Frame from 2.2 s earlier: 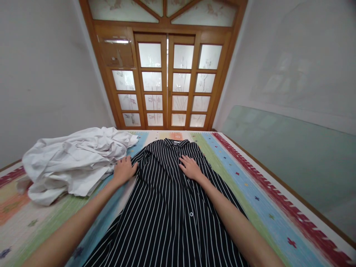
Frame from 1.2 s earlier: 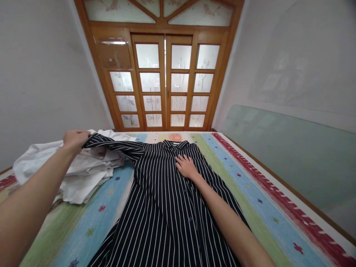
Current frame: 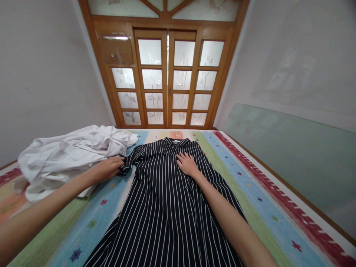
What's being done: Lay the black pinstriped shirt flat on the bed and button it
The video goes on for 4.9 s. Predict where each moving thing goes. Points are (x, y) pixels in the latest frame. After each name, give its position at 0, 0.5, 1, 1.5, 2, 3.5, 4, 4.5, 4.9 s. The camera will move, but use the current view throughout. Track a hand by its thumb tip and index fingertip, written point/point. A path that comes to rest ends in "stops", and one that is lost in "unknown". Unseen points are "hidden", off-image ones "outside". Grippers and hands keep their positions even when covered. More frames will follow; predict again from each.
black pinstriped shirt: (170, 202) (170, 203) (177, 199) (178, 197) stops
left hand: (120, 168)/(124, 170) (109, 142)/(105, 133) (175, 159)/(172, 154) (173, 160)/(170, 154) (175, 162)/(175, 154) (153, 153)/(149, 152) stops
right hand: (177, 161)/(176, 155) (177, 161)/(177, 155) (190, 155)/(188, 152) (201, 151)/(198, 149) (183, 155)/(192, 143) (204, 138)/(204, 139) (201, 139)/(203, 140) unknown

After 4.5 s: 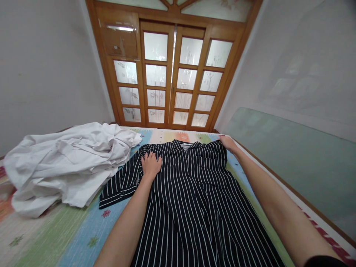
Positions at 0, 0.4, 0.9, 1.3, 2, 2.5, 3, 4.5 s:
left hand: (159, 157)/(155, 154) (159, 157)/(155, 155) (189, 164)/(185, 157) (194, 171)/(190, 163) stops

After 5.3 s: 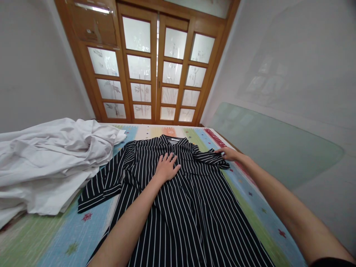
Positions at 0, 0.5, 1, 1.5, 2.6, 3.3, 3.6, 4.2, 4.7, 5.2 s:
black pinstriped shirt: (175, 201) (175, 202) (173, 200) (171, 193) (172, 188) (173, 185) (173, 185) (173, 187) stops
right hand: (221, 157)/(215, 155) (240, 134)/(238, 140) (225, 153)/(223, 151) (173, 146)/(174, 144) (177, 143)/(173, 140) (177, 141)/(175, 140) (176, 138)/(176, 140) (177, 140)/(178, 137) (174, 142)/(173, 140) (176, 143)/(172, 141)

